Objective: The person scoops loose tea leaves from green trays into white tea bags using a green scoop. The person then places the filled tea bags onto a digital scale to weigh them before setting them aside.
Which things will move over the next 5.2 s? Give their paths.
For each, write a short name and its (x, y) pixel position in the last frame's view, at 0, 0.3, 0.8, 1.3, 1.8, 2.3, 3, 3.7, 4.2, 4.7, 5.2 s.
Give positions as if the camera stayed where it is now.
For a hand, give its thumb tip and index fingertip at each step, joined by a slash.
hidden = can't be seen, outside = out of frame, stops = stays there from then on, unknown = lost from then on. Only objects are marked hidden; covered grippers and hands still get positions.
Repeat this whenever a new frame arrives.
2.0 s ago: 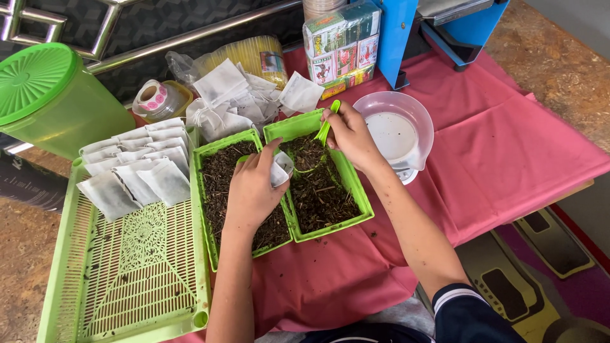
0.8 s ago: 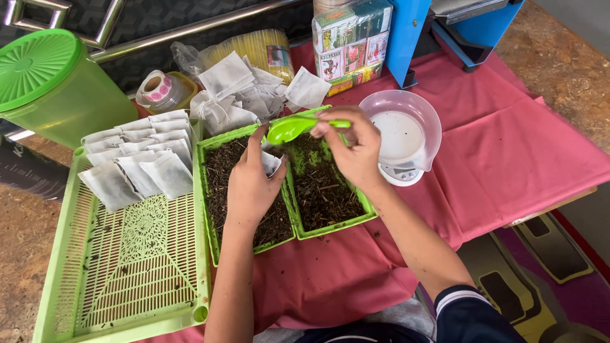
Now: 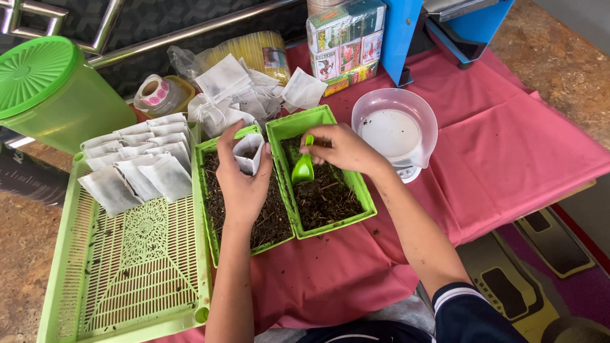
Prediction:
green plastic scoop: (305, 164) (310, 176) (320, 156) (310, 138) (295, 134) (320, 123) (298, 149) (302, 153) (302, 153) (299, 145) (298, 147)
white drawstring tea bag: (249, 154) (267, 158) (282, 165) (283, 173) (276, 167) (272, 159) (265, 155) stops
left hand: (266, 147)/(238, 121) (279, 157)/(261, 125) (285, 175)/(281, 132) (288, 179)/(285, 134) (283, 169)/(267, 127) (284, 160)/(264, 124) (279, 153)/(253, 119) stops
right hand: (305, 150)/(300, 147) (303, 160)/(308, 166) (322, 121)/(319, 129) (324, 107)/(322, 115) (313, 126)/(307, 119) (336, 104)/(334, 100) (300, 146)/(297, 143) stops

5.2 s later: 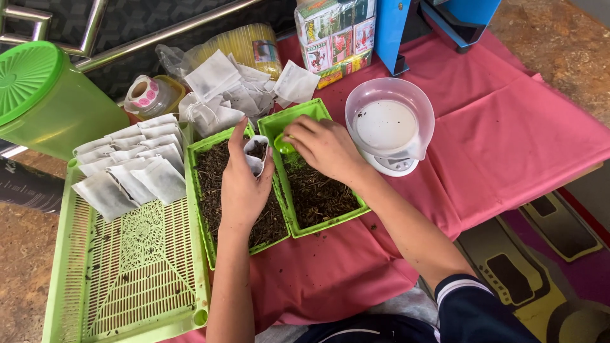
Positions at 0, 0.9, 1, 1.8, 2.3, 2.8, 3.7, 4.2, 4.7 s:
green plastic scoop: (287, 144) (287, 139) (282, 132) (278, 136) (300, 161) stops
white drawstring tea bag: (255, 155) (255, 155) (255, 155) (255, 156) (251, 160) (268, 165) (273, 136) (278, 124) (273, 137)
left hand: (271, 152)/(243, 118) (270, 153)/(241, 118) (270, 154)/(242, 118) (268, 150)/(240, 114) (253, 147)/(228, 115) (237, 154)/(237, 113) (243, 150)/(247, 141) (270, 154)/(264, 137) (271, 150)/(261, 140)
right hand: (289, 139)/(290, 139) (290, 137)/(288, 139) (292, 134)/(289, 134) (292, 136)/(292, 138) (282, 143)/(281, 94) (283, 185)/(266, 164) (285, 154)/(280, 133) (285, 146)/(286, 131) (287, 152)/(280, 143)

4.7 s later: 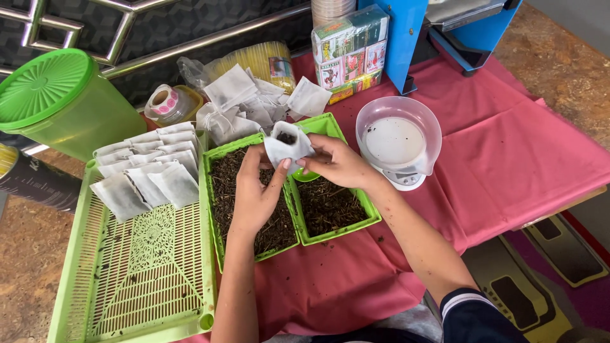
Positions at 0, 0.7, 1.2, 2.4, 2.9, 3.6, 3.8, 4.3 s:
white drawstring tea bag: (288, 148) (293, 155) (301, 169) (312, 117) (314, 124) (320, 130) (320, 120) (313, 118)
left hand: (286, 159)/(277, 150) (287, 162)/(281, 156) (286, 165)/(291, 159) (260, 153)/(260, 145) stops
right hand: (300, 163)/(294, 154) (306, 150)/(299, 138) (297, 153)/(289, 148) (323, 131)/(332, 109) (322, 129)/(328, 114) (324, 136)/(329, 116) (330, 125)/(331, 111) (322, 132)/(323, 113)

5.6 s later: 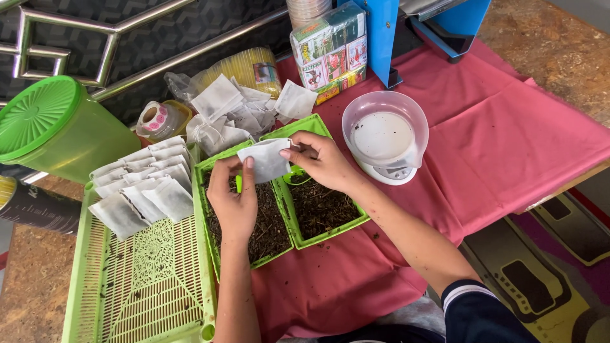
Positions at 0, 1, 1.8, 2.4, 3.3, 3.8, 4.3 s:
white drawstring tea bag: (265, 160) (277, 170) (273, 175) (278, 179) (266, 164) (253, 159) (256, 161)
left hand: (245, 162)/(247, 159) (267, 167)/(268, 165) (269, 175)/(263, 176) (270, 177)/(265, 181) (261, 162)/(262, 172) (239, 162)/(243, 166) (245, 162)/(244, 150)
right hand: (285, 155)/(285, 154) (283, 162)/(281, 153) (280, 170)/(278, 165) (286, 176)/(279, 166) (305, 204)/(301, 200) (415, 207)/(411, 177) (411, 206)/(406, 178)

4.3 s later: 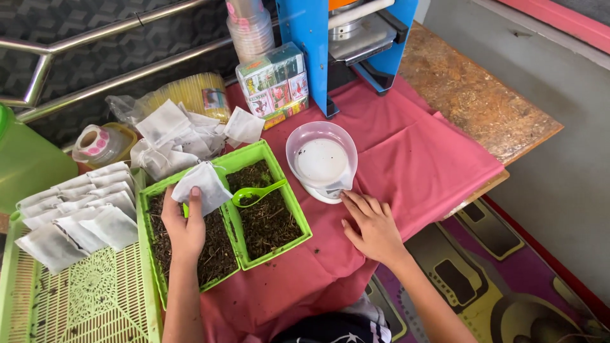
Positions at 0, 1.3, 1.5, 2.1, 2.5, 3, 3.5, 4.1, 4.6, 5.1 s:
white drawstring tea bag: (202, 189) (226, 184) (232, 186) (237, 189) (296, 174) (315, 141) (309, 137) stops
left hand: (191, 191)/(191, 178) (213, 185)/(220, 188) (219, 186)/(225, 189) (223, 190)/(229, 189) (288, 170)/(280, 166) (305, 135)/(294, 140) (286, 127)/(281, 120) (282, 129)/(277, 135) (286, 123)/(280, 128) (288, 124)/(284, 126)
right hand: (345, 223)/(340, 199) (352, 216)/(351, 204) (349, 219)/(351, 203) (352, 216)/(350, 207) (322, 180)/(320, 158) (327, 128)/(326, 126) (348, 90)/(343, 87) (362, 103)/(354, 104) (356, 106)/(349, 107) (349, 107)/(335, 108)

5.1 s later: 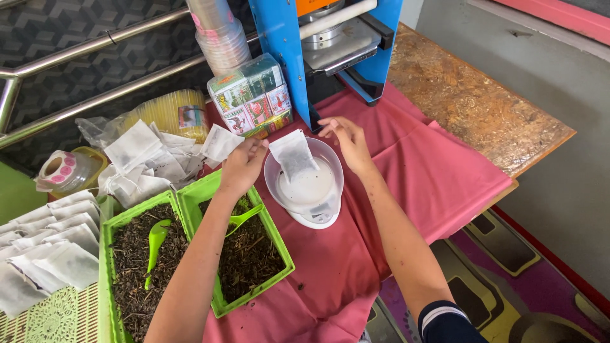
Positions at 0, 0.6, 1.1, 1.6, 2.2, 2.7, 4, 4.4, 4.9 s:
green plastic scoop: (239, 219) (239, 219) (239, 219) (239, 219) (239, 219) (240, 219) (237, 242) (238, 203) (246, 171)
white drawstring tea bag: (294, 155) (294, 155) (287, 142) (195, 184) (168, 197) (162, 212) (143, 201) (163, 200) (175, 216)
left hand: (267, 142)/(265, 143) (270, 149)/(269, 145) (261, 137)/(260, 130) (143, 185)/(145, 184) (160, 220)/(148, 209) (152, 228)/(133, 207) (141, 227)/(135, 214) (150, 223)/(152, 208) (151, 218)/(162, 217)
right hand: (334, 121)/(319, 122) (325, 123)/(300, 132) (336, 130)/(310, 130) (204, 198)/(199, 178) (229, 216)/(235, 206) (242, 233)/(250, 223) (203, 226)/(211, 239) (228, 168)/(224, 179) (253, 148)/(243, 158)

